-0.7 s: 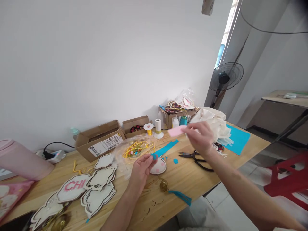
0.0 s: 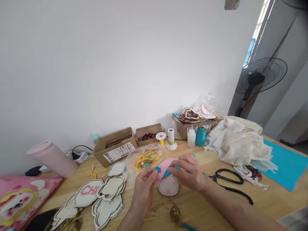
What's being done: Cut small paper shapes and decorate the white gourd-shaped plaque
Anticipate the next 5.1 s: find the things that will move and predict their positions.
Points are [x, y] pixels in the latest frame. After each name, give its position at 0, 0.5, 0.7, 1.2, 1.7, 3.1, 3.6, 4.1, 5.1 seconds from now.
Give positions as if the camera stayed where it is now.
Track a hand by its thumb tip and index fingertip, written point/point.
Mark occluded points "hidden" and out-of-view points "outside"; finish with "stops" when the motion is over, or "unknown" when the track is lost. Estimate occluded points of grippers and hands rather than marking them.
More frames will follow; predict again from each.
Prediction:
pink paper strip: [165, 166] [178, 164] [159, 186] [160, 193] [153, 177] [153, 173] [161, 181] [157, 206] [163, 214]
small blue paper flower: [158, 169] [161, 172] [158, 171] [163, 174] [149, 163] [137, 158] [151, 168] [168, 180] [162, 172]
left hand: [157, 169]/[156, 168] [160, 173]/[160, 171] [158, 171]/[157, 170] [163, 174]/[163, 173] [150, 165]/[151, 162] [138, 165]/[141, 161] [166, 182]/[165, 191] [166, 177]/[169, 183] [166, 178]/[167, 181]
right hand: [173, 169]/[169, 169] [180, 146]/[173, 142] [163, 161]/[155, 156] [166, 168]/[157, 161] [166, 167]/[158, 164] [169, 172]/[163, 168] [163, 172]/[161, 164] [164, 175]/[162, 169] [165, 170]/[170, 178]

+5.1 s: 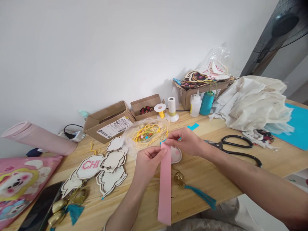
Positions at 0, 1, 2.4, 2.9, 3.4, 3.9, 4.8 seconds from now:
left hand: [167, 149]/[168, 151] [162, 145]/[164, 145] [163, 146]/[163, 145] [160, 144]/[158, 143] [160, 145]/[159, 144] [159, 144]/[162, 140] [159, 144]/[162, 142]
right hand: [165, 141]/[171, 149] [162, 145]/[171, 152] [162, 144]/[165, 149] [162, 141]/[165, 146] [161, 143]/[164, 150] [162, 143]/[165, 149] [161, 147]/[163, 151]

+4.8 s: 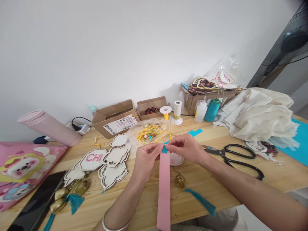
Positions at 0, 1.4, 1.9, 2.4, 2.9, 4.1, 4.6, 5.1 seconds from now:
pink paper strip: [165, 187] [169, 186] [170, 185] [169, 187] [171, 186] [175, 183] stops
small blue paper flower: [165, 149] [166, 148] [166, 148] [165, 151] [168, 148] [166, 145] [167, 145] [170, 143]
right hand: [165, 147]/[166, 152] [167, 144]/[167, 149] [167, 145]/[165, 148] [165, 147]/[165, 151] [167, 142]/[168, 150] [166, 145]/[168, 147] [167, 142]/[168, 146] [171, 140]/[173, 149]

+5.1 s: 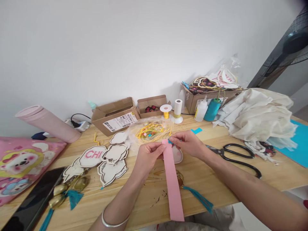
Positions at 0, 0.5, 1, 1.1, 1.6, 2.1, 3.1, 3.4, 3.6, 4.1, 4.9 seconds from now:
pink paper strip: [172, 180] [173, 177] [173, 180] [170, 179] [169, 173] [165, 179] [168, 185] [163, 181] [164, 177] [165, 177] [169, 173]
left hand: [168, 144]/[169, 143] [168, 144]/[171, 141] [169, 147]/[173, 147] [169, 147]/[173, 147] [165, 143]/[172, 143] [168, 145]/[171, 147] [172, 149]/[176, 149] [171, 147]/[175, 147] [167, 145]/[172, 145] [167, 145]/[173, 145] [166, 144]/[171, 141]
right hand: [171, 138]/[173, 147] [171, 141]/[169, 144] [169, 145]/[168, 146] [170, 144]/[168, 146] [171, 142]/[167, 144] [165, 142]/[169, 149] [166, 145]/[167, 148] [168, 139]/[169, 149] [167, 142]/[166, 145] [168, 144]/[164, 145] [168, 142]/[166, 142]

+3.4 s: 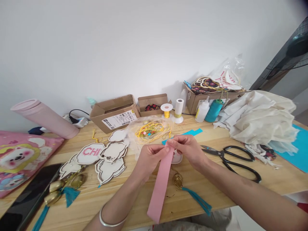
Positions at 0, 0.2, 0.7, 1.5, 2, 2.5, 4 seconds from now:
pink paper strip: [162, 182] [163, 178] [165, 178] [168, 174] [169, 176] [165, 175] [161, 171]
left hand: [171, 147]/[175, 147] [167, 145]/[172, 146] [167, 145]/[173, 145] [166, 144]/[171, 141] [167, 144]/[172, 143] [167, 144]/[170, 143] [169, 146]/[172, 146]
right hand: [168, 139]/[169, 149] [167, 142]/[166, 145] [168, 144]/[164, 145] [169, 142]/[166, 142] [168, 144]/[166, 145] [170, 141]/[168, 147] [167, 140]/[166, 144]

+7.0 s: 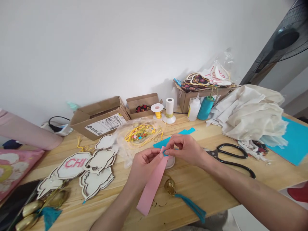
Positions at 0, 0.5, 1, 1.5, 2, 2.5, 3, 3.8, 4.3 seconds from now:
black scissors: [222, 157] [222, 157] [222, 157] [222, 157] [222, 157] [222, 157] [222, 157] [222, 157] [272, 178]
pink paper strip: [153, 182] [151, 180] [153, 180] [152, 186] [154, 189] [158, 190] [184, 196] [167, 144] [181, 130]
small blue paper flower: [165, 153] [164, 152] [164, 152] [162, 153] [163, 155] [163, 154] [165, 161] [149, 143] [164, 132]
left hand: [166, 153]/[166, 152] [165, 152]/[166, 153] [161, 151]/[165, 153] [161, 153]/[162, 152] [163, 154]/[164, 155] [163, 153]/[164, 154] [167, 162]/[165, 162] [149, 145]/[150, 142] [162, 133]/[163, 133]
right hand: [165, 151]/[165, 151] [163, 151]/[162, 150] [163, 151]/[165, 153] [176, 141]/[174, 140] [163, 154]/[167, 157] [162, 157]/[167, 160] [167, 166]/[173, 170] [226, 162]/[215, 148] [233, 170]/[214, 148]

